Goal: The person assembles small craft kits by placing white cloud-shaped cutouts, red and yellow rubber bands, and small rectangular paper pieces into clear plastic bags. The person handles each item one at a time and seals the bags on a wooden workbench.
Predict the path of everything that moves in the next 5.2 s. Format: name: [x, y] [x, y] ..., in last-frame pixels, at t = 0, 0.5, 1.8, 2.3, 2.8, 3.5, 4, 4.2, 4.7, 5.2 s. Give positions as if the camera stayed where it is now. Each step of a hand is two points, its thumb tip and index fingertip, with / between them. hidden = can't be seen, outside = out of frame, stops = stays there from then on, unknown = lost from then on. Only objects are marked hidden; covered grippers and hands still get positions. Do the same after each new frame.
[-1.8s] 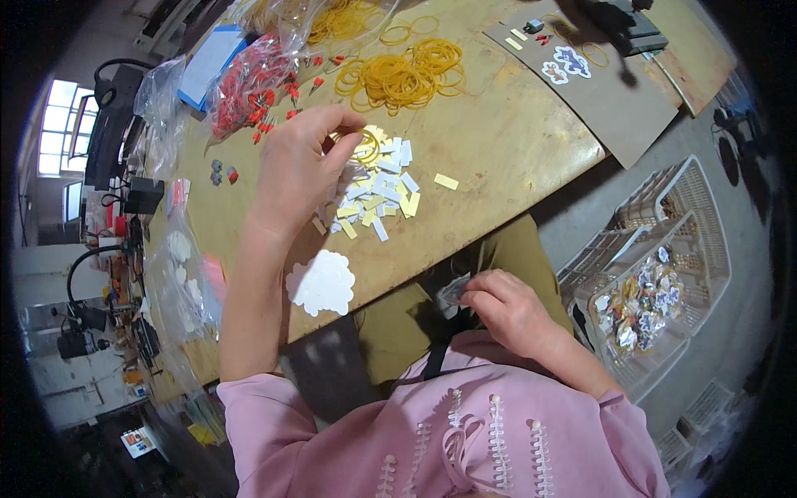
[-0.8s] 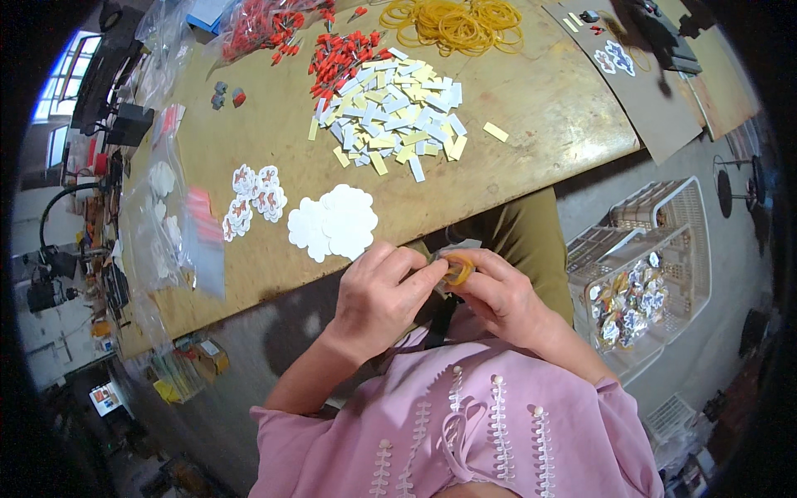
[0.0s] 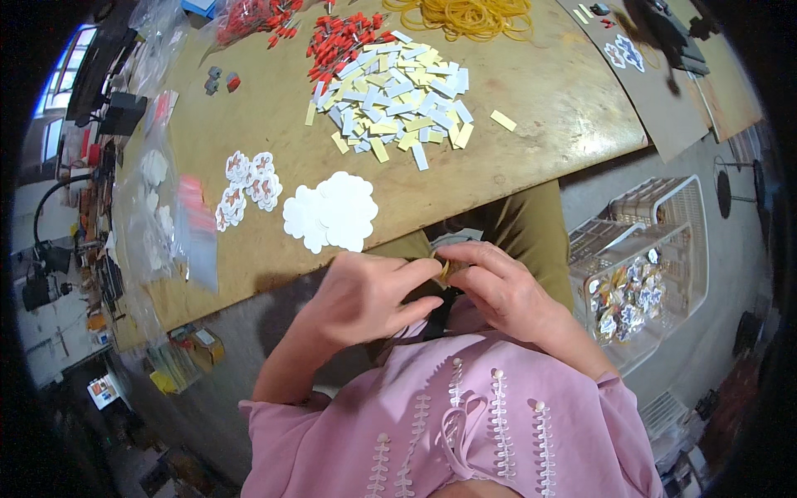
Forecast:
small bunch of yellow rubber bands: [445, 270] hidden [453, 277] [448, 274] [444, 271] [452, 279] [450, 263] [452, 266] [447, 288] [455, 281]
left hand: [436, 299]/[429, 275] [429, 295]/[440, 271] [438, 263]/[435, 263] [448, 270]/[442, 269] [416, 243]/[446, 243] [436, 267]/[441, 258] [429, 256]/[430, 250] [429, 259]/[429, 250] [429, 265]/[442, 250] [426, 265]/[439, 244]
right hand: [463, 294]/[453, 275] [457, 294]/[450, 282] [474, 260]/[470, 252] [463, 269]/[465, 263] [474, 288]/[471, 283] [461, 270]/[454, 259] [470, 270]/[467, 274] [471, 285]/[465, 290] [464, 303]/[466, 306] [476, 286]/[475, 290]

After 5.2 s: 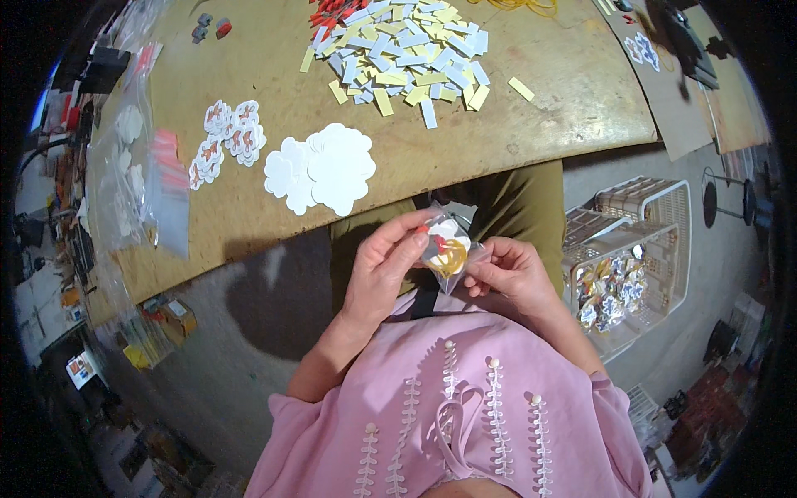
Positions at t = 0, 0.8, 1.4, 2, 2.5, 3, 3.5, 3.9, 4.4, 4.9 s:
clear zip bag with kit parts: [448, 248] [460, 248] [477, 232] [457, 247] [458, 241] [463, 252] [466, 242] [469, 238] [477, 231] [478, 231]
small bunch of yellow rubber bands: [448, 256] [460, 248] [475, 230] hidden hidden hidden hidden hidden hidden hidden
small rectangular paper strips: [428, 113] [428, 113] [428, 113] [428, 113] [428, 113] [428, 113] [428, 113] [452, 114] [479, 115] [481, 226]
left hand: [419, 236]/[433, 215] [426, 232]/[436, 206] [462, 266]/[471, 219] [453, 247]/[449, 238] [440, 229]/[438, 233] [450, 245]/[449, 243] [408, 123]/[424, 109] [434, 127]/[437, 109] [470, 120]/[466, 108] [463, 229]/[476, 217]
right hand: [470, 263]/[468, 267] [489, 240]/[488, 259] [508, 189]/[493, 201] [465, 230]/[469, 246] [459, 253]/[468, 262] [483, 275]/[470, 252] [487, 268]/[484, 254] [488, 267]/[489, 256] [495, 256]/[496, 241] [491, 254]/[491, 232]

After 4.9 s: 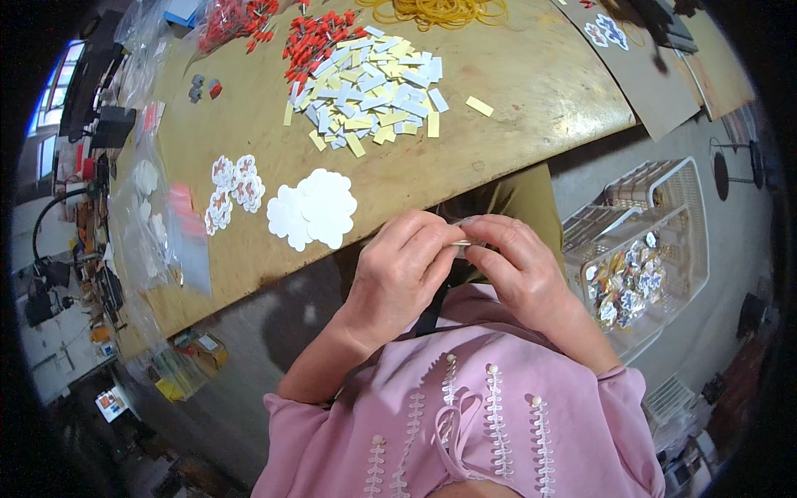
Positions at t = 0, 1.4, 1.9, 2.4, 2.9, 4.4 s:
clear zip bag with kit parts: [460, 248] [454, 266] [462, 249] [459, 242] [460, 282] hidden
small rectangular paper strips: [460, 243] hidden hidden hidden [469, 299] hidden
left hand: [445, 247]/[453, 235] [434, 265]/[429, 263] [457, 266]/[455, 263] [454, 279]/[450, 254] [433, 272]/[431, 238] [219, 258]/[211, 252]
right hand: [476, 268]/[473, 247] [473, 249]/[474, 251] [481, 213]/[481, 216] [481, 232]/[480, 240] [472, 273]/[463, 263] [640, 225]/[641, 228]

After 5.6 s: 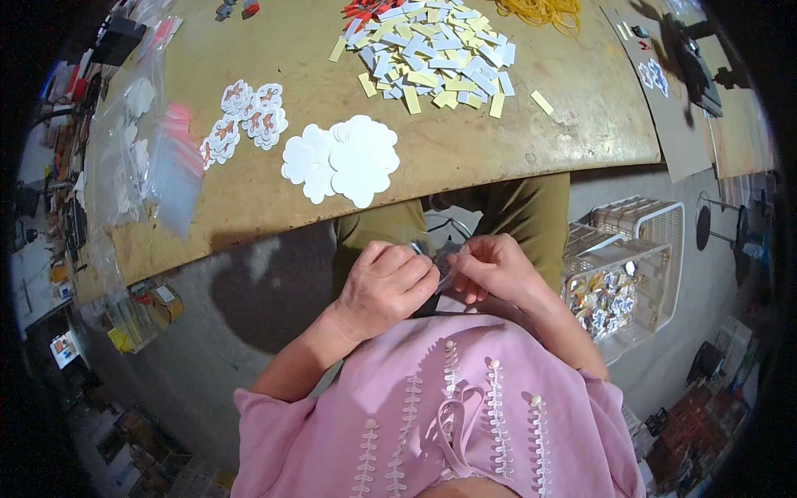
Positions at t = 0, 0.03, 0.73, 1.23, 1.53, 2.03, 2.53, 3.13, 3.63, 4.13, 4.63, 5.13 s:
clear zip bag: [442, 264] [442, 264] [445, 253] [449, 249] [440, 266] [434, 262] [439, 238] [429, 267] [431, 269] [426, 274] [437, 261] [448, 258]
white cloud-shaped cutout: [364, 159] [364, 159] [364, 159] [364, 159] [364, 159] [364, 159] [356, 151] [420, 272] hidden hidden hidden hidden
left hand: [421, 287]/[432, 273] [422, 287]/[433, 274] [435, 257]/[432, 250] [436, 273]/[434, 266] [420, 286]/[421, 278] [357, 206]/[356, 180] [336, 189]/[335, 180] [401, 279]/[406, 270] [415, 274]/[419, 266] [414, 282]/[418, 271] [313, 173]/[301, 149] [276, 144]/[267, 119]
right hand: [448, 260]/[451, 275] [447, 261]/[451, 275] [443, 249]/[451, 266] [467, 233]/[472, 233] [463, 288]/[449, 269] [466, 278]/[447, 260] [464, 261]/[452, 243] [443, 294]/[428, 277] [442, 298]/[428, 282] [447, 294]/[436, 272] [464, 277]/[451, 264] [473, 268]/[461, 260]

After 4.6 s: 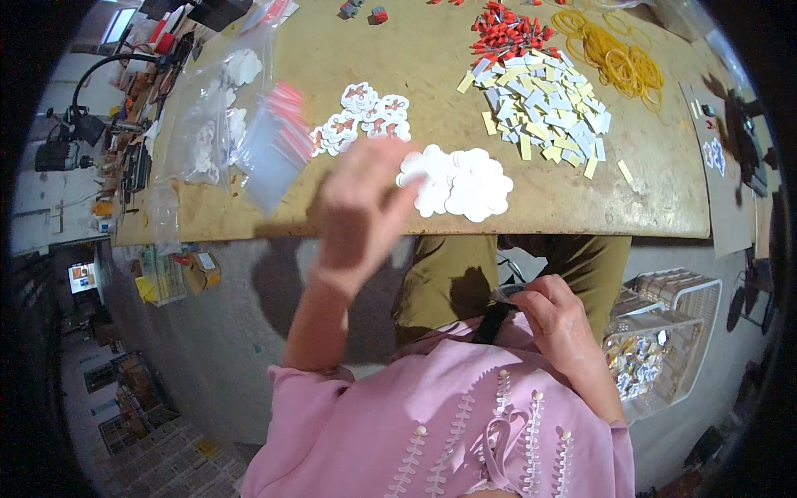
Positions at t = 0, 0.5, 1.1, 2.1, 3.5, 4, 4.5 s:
clear zip bag: [506, 294] [515, 293] [513, 287] [512, 288] [523, 285] [526, 280] [542, 269]
small printed cloud cutout: [386, 129] [386, 129] [382, 139] [371, 140] hidden hidden hidden
left hand: [423, 188]/[419, 164] [386, 152]/[384, 127] [385, 157]/[376, 128] [361, 154]/[363, 142] [519, 143]/[533, 130] [544, 145]/[545, 134] [536, 145]/[530, 140]
right hand: [526, 313]/[519, 299] [534, 307]/[526, 297] [529, 310]/[525, 295] [524, 309]/[520, 294] [529, 313]/[531, 297] [533, 310]/[534, 293] [550, 301]/[556, 280]

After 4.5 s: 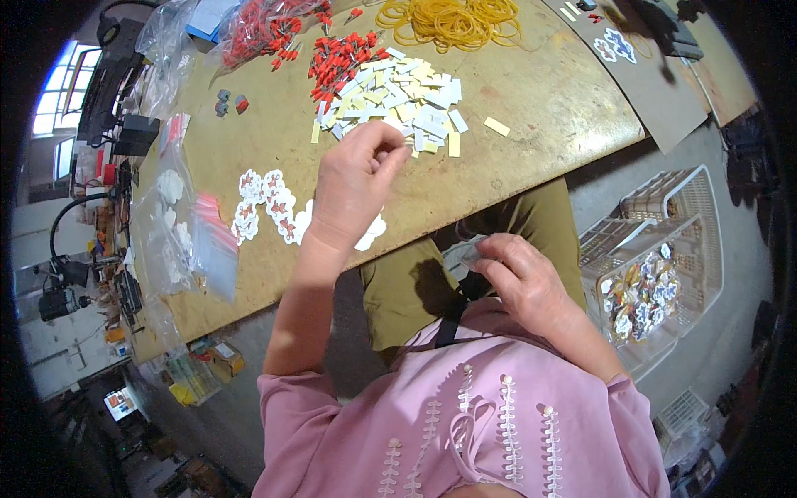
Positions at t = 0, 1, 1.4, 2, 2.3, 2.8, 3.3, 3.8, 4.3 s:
clear zip bag: [464, 259] [463, 262] [472, 262] [469, 270] [467, 262] [464, 257] [467, 256] [479, 255] [488, 251]
small grey and red switch: [242, 105] [242, 105] [277, 102] [459, 268] [468, 260] [471, 254] [469, 250] hidden hidden
small red LED with wire legs: hidden hidden hidden hidden hidden [315, 96] [463, 241] hidden hidden
left hand: [402, 150]/[395, 149] [296, 133]/[294, 117] [279, 112]/[276, 100] [444, 274]/[458, 256] [354, 114]/[350, 109] [316, 103]/[316, 93] [432, 240]/[436, 224] [438, 54]/[443, 41] [436, 42]/[428, 40]
right hand: [487, 285]/[482, 263] [483, 287]/[474, 268] [487, 288]/[477, 269] [468, 294]/[463, 275] [484, 290]/[477, 274] [489, 281]/[482, 266] [481, 285]/[480, 266] [502, 286]/[502, 271] [508, 282]/[510, 266]

